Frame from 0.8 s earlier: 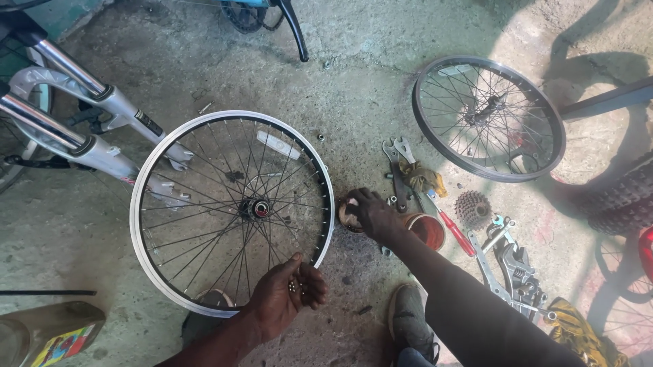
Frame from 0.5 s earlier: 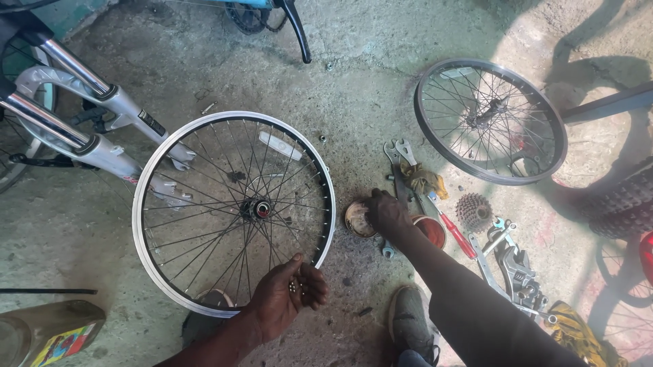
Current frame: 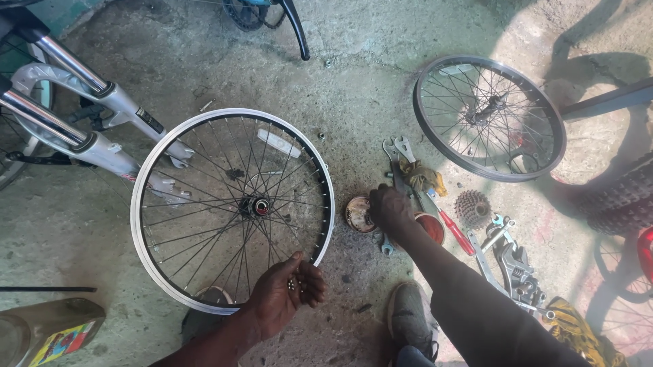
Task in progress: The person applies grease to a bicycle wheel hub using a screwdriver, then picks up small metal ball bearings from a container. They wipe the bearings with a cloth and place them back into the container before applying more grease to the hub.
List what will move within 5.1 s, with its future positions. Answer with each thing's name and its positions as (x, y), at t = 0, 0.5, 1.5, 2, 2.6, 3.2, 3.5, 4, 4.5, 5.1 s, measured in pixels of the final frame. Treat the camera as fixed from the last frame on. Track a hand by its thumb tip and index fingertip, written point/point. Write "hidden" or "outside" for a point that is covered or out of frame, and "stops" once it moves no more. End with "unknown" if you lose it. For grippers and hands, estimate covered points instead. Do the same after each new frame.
red-handled screwdriver: (449, 223) (449, 223) (412, 246) (393, 242) (387, 235) (391, 240) (392, 232) (401, 235) (396, 240) (388, 235)
left hand: (295, 252)/(317, 276) (321, 259)/(341, 260) (332, 208)/(346, 199) (337, 213)/(340, 208) (335, 217)/(344, 209) (341, 194)/(343, 203) (349, 183)/(353, 206) (338, 190)/(340, 202) (335, 203)/(337, 202) (333, 205)/(336, 206)
right hand: (369, 209)/(374, 208) (462, 203)/(464, 205) (415, 271)/(415, 267) (395, 263)/(401, 260) (392, 251)/(391, 251) (400, 268)/(391, 262) (396, 266)/(396, 250) (404, 265)/(404, 254) (401, 263)/(398, 259) (396, 262)/(389, 257)

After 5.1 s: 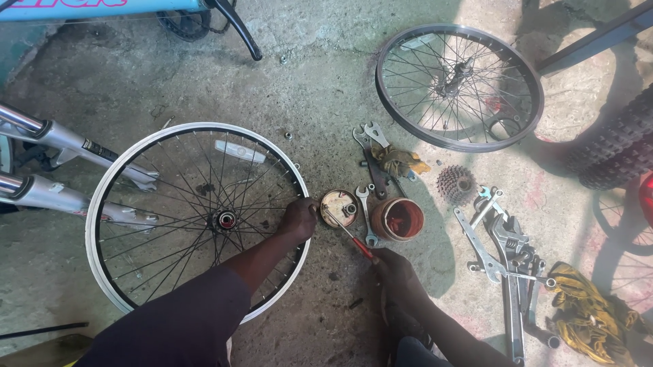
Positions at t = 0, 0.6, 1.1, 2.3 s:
left hand: (313, 208)/(317, 209) (310, 188)/(320, 206) (314, 195)/(318, 204) (314, 208)/(318, 207)

